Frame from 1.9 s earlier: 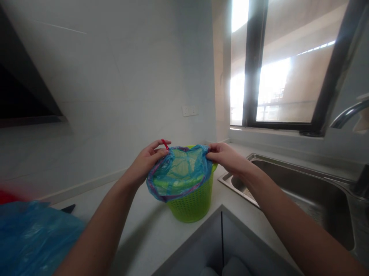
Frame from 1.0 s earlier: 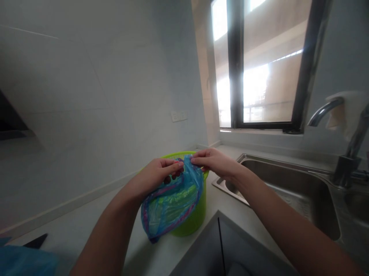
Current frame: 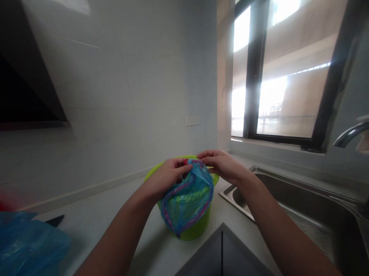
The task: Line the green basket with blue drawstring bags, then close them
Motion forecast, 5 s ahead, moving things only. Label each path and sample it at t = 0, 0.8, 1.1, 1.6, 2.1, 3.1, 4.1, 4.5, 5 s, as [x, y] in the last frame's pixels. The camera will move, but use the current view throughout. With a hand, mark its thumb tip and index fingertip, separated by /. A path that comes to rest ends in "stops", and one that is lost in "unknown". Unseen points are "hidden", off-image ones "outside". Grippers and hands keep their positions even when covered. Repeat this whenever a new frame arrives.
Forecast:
blue drawstring bag: [187, 197] [181, 196] [182, 187] [181, 188] [191, 191] [191, 185] [193, 182] [192, 182] [189, 174]
left hand: [196, 166]/[198, 169] [191, 164]/[189, 159] [187, 164]/[187, 163] [175, 157]/[173, 159] [189, 158]/[190, 165] [188, 157]/[183, 167] [180, 157]/[181, 164] [180, 156]/[180, 156] [171, 158]/[168, 142]
right hand: [200, 163]/[198, 160] [189, 176]/[188, 175] [196, 166]/[197, 166] [198, 160]/[202, 166] [196, 160]/[199, 157] [205, 153]/[203, 152] [204, 154]/[203, 154] [206, 147]/[200, 148] [204, 156]/[211, 139]

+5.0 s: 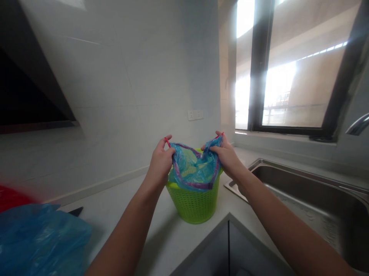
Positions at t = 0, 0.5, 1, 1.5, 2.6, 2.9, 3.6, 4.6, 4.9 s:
blue drawstring bag: [195, 167] [191, 166] [195, 169] [194, 170] [190, 173] stops
left hand: [177, 152]/[173, 136] [164, 137]/[166, 137] [182, 151]/[177, 137] [183, 144]/[188, 147] [187, 148]/[186, 146] [189, 151]/[189, 145] [193, 155]/[193, 155] [194, 155]/[194, 156] [194, 156]/[193, 158]
right hand: [209, 148]/[216, 132] [214, 138]/[212, 139] [214, 139]/[215, 143] [192, 151]/[193, 155] [191, 153]/[194, 159] [197, 155]/[196, 155] [193, 150]/[196, 154] [194, 156]/[194, 162] [191, 156]/[196, 164]

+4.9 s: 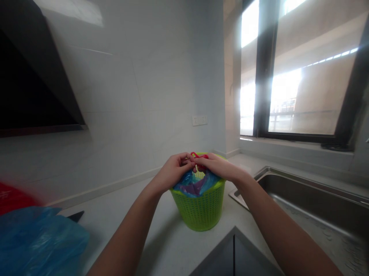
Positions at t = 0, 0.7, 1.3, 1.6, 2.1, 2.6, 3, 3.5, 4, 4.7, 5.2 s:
blue drawstring bag: [197, 181] [198, 179] [199, 181] [199, 177] [196, 175] [198, 176] [196, 177] [192, 174] [195, 166] [193, 167] [196, 178]
left hand: [198, 162]/[197, 164] [199, 161]/[192, 168] [202, 167]/[203, 153] [199, 162]/[197, 159] [191, 157]/[192, 153] [192, 160]/[193, 159] [195, 160]/[196, 161] [189, 157]/[191, 157] [178, 150]/[178, 147] [172, 148]/[165, 142] [199, 162]/[195, 155]
right hand: [195, 162]/[200, 171] [197, 157]/[199, 162] [198, 156]/[200, 162] [200, 154]/[202, 155] [201, 165]/[197, 168] [202, 166]/[195, 169] [205, 161]/[195, 163] [196, 161]/[196, 166] [215, 144]/[218, 144] [223, 141]/[221, 140] [196, 165]/[192, 163]

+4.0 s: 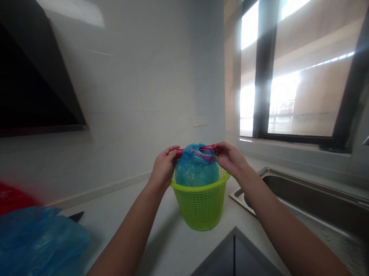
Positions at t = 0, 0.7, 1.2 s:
blue drawstring bag: [197, 166] [195, 167] [198, 178]
left hand: [180, 150]/[180, 148] [174, 148]/[167, 143] [201, 163]/[197, 155]
right hand: [216, 145]/[219, 145] [224, 142]/[222, 141] [198, 166]/[194, 163]

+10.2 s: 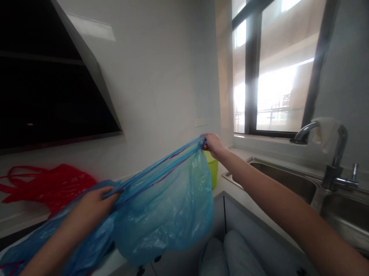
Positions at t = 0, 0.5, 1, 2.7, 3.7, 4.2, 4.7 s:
blue drawstring bag: [164, 205] [170, 137] [200, 134] [208, 154] [205, 153] [204, 157] [203, 160]
left hand: [123, 188]/[118, 195] [128, 107]/[139, 112] [177, 124]/[181, 128] [196, 149]/[196, 149] [193, 139]/[193, 143] unknown
right hand: [202, 140]/[199, 138] [205, 92]/[207, 96] [234, 111]/[229, 113] [223, 144]/[225, 150] [215, 144]/[217, 148] unknown

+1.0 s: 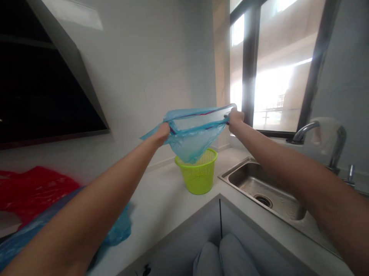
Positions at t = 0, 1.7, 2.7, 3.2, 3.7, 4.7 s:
blue drawstring bag: [195, 133] [204, 155] [200, 154] [199, 158] [198, 162] [195, 161]
left hand: [170, 122]/[174, 127] [190, 150]/[191, 150] [188, 139]/[188, 144] unknown
right hand: [231, 110]/[226, 112] [219, 145]/[221, 150] [211, 144]/[213, 149] unknown

